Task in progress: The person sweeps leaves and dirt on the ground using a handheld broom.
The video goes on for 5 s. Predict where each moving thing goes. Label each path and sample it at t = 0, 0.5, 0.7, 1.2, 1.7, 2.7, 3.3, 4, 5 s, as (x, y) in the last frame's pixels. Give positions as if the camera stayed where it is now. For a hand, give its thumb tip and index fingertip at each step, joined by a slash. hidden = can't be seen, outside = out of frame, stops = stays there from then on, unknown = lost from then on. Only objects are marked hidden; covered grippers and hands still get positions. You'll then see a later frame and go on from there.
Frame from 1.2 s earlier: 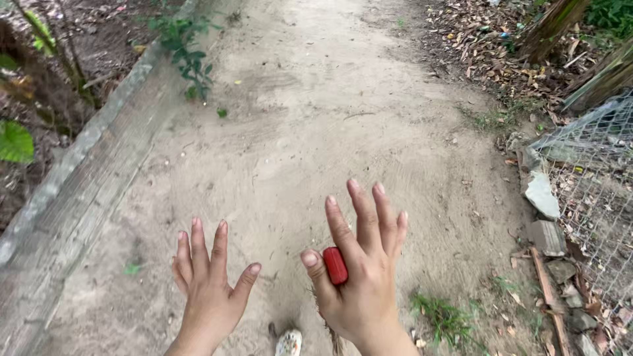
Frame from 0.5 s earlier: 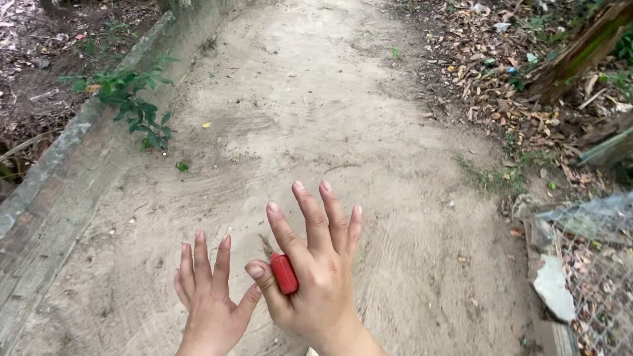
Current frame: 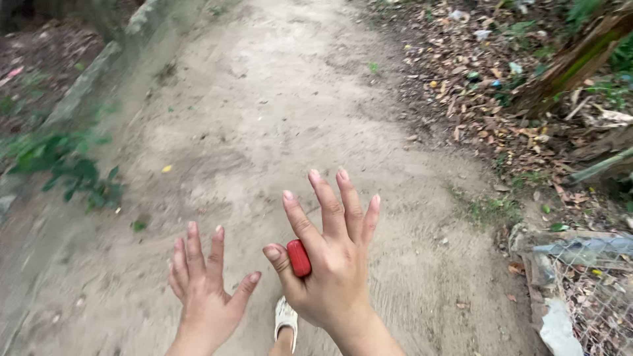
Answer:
red-handled broom: (299, 258) (323, 66) (325, 25) outside outside outside outside outside outside
left hand: (257, 278)/(218, 231) (262, 123)/(235, 86) (269, 89)/(243, 56) (279, 10)/outside outside outside outside outside outside
right hand: (268, 248)/(286, 199) (301, 62)/(317, 28) (308, 23)/outside outside outside outside outside outside outside

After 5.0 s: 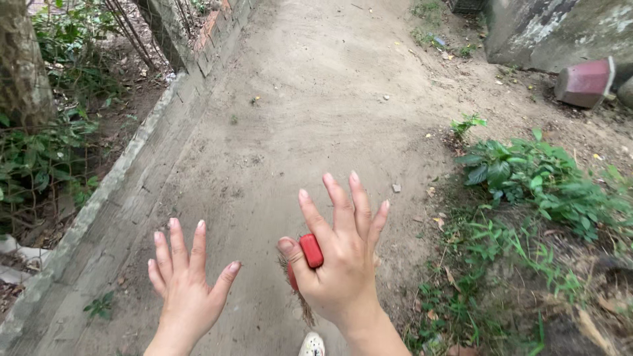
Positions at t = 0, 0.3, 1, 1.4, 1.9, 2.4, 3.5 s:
red-handled broom: (311, 251) (337, 151) (372, 7) outside outside outside outside
left hand: (237, 266)/(201, 224) (270, 192)/(242, 153) (312, 61)/(298, 30) (338, 20)/outside outside outside outside
right hand: (282, 242)/(301, 199) (315, 145)/(329, 114) outside outside outside outside outside

